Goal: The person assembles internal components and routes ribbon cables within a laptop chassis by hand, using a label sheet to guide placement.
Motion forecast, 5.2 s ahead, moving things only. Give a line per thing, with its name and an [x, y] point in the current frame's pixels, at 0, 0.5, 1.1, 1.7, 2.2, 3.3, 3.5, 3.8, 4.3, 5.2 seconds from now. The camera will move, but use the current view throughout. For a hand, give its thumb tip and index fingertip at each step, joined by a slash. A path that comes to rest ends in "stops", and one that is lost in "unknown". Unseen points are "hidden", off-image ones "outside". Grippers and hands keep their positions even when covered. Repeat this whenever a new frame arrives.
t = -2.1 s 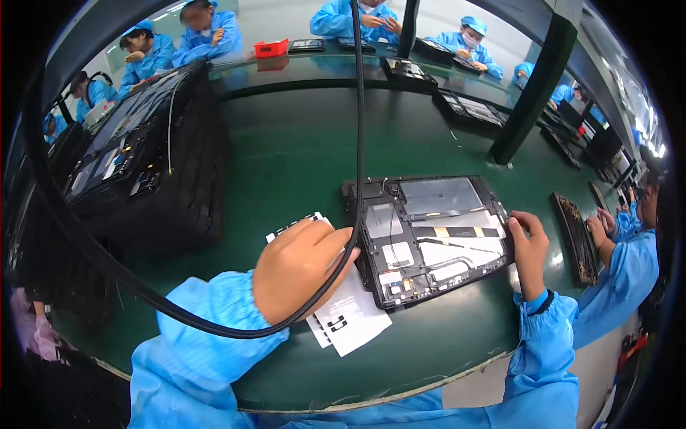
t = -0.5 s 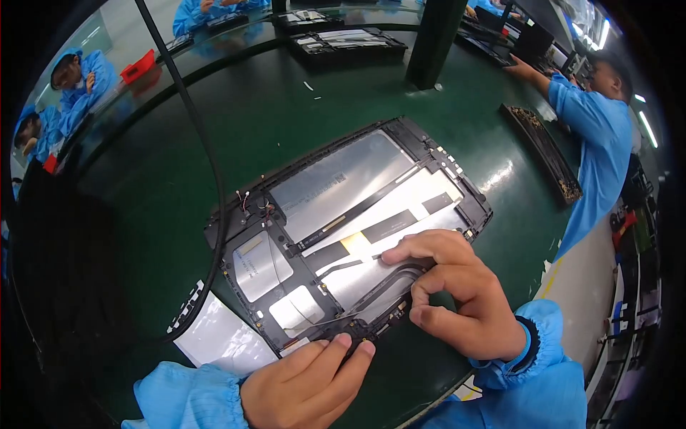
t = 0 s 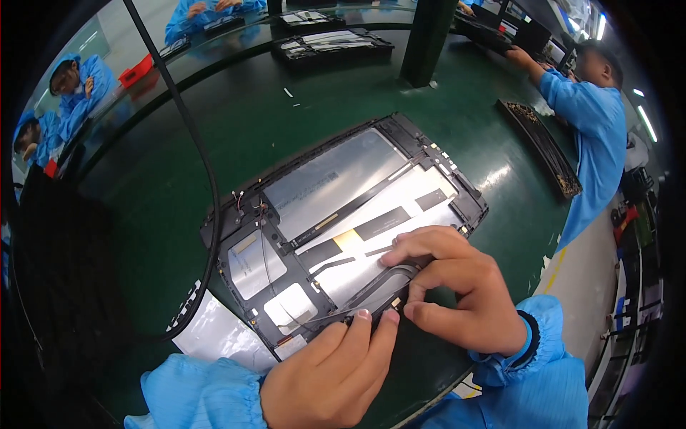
black open laptop chassis: [345, 234] [346, 231] [342, 235] [351, 236] [351, 236] [363, 211] [365, 211] [367, 207] [374, 202] [384, 207]
white label backing sheet: [222, 338] [222, 338] [222, 338] [245, 365] [256, 361] hidden hidden hidden hidden hidden
left hand: [369, 354]/[379, 335] [370, 364]/[379, 343] [385, 359]/[389, 341] [267, 406]/[273, 391] [255, 397]/[259, 385] [408, 318]/[430, 290] [419, 310]/[438, 281] [438, 300]/[452, 274] [445, 299]/[454, 275] [399, 330]/[434, 288]
right hand: [415, 308]/[420, 304] [415, 314]/[417, 302] [421, 322]/[416, 301] [359, 407]/[349, 401] outside/[299, 428] [464, 249]/[463, 248] [463, 249]/[462, 248] [461, 250]/[461, 247] [473, 248]/[477, 235] [475, 214]/[474, 198]

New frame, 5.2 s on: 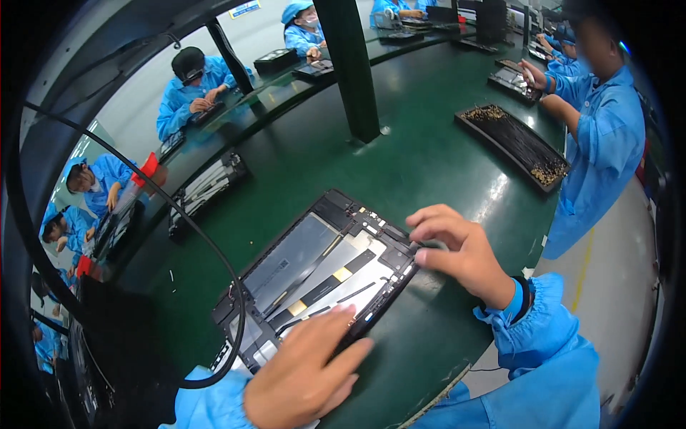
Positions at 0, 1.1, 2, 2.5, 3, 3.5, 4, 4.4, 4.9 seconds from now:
black open laptop chassis: [318, 281] [59, 334] [73, 351] [73, 351] [73, 351] [73, 351] [73, 351] [86, 351] [98, 330]
black open laptop chassis: [206, 190] [206, 190] [158, 231] [171, 238] [170, 207] [271, 299] [214, 326] stops
left hand: [341, 380]/[357, 348] [73, 403]/[57, 385] [220, 415]/[207, 407] [169, 248]/[150, 253] [173, 238]/[148, 238] [295, 365]/[232, 327] outside/[91, 427] [87, 415]/[77, 404] [177, 427]/[164, 421]
right hand: [412, 263]/[408, 248] [66, 243]/[70, 236] [194, 225]/[193, 222] [223, 221]/[217, 206] [213, 152]/[244, 147] [361, 203]/[378, 205] [122, 264]/[132, 247] [61, 318]/[69, 284] [123, 271]/[121, 260]

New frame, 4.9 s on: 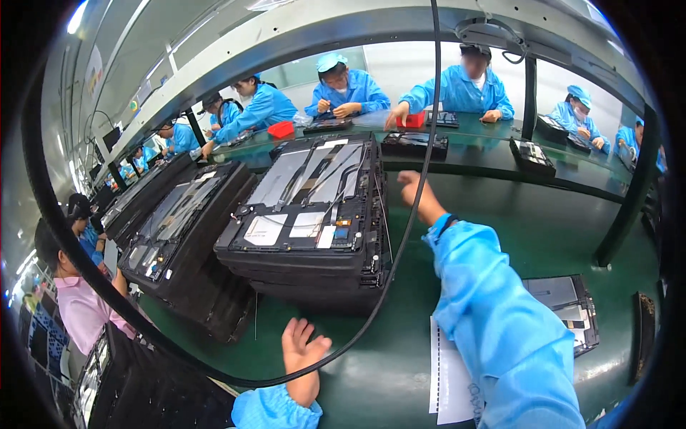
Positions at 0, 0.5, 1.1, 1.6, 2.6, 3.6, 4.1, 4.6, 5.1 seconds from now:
black open laptop chassis: [303, 195] [338, 155] [367, 131] [394, 153] stops
stack of black laptop chassis: [313, 252] [357, 205] [381, 175] [405, 192] stops
white label backing sheet: [454, 381] [454, 381] [454, 381] [460, 369] [400, 418] [397, 393] [418, 360] [372, 383] [408, 318]
sheet of black labels: [435, 370] [435, 370] [435, 370] [435, 370] [435, 370] [456, 383] stops
left hand: [321, 341]/[292, 319] [310, 253]/[313, 240] [319, 201]/[323, 196] [437, 348]/[446, 319] [412, 366]/[408, 332] [381, 380]/[402, 371] [405, 356]/[423, 338] [388, 420]/[389, 385] [434, 382]/[453, 356]
right hand: [393, 187]/[393, 177] [420, 228]/[418, 201] [435, 214]/[446, 198] outside/[477, 401] outside/[430, 417] [491, 369]/[491, 356] [484, 351]/[486, 344] [478, 348]/[482, 346] [469, 346]/[476, 345]

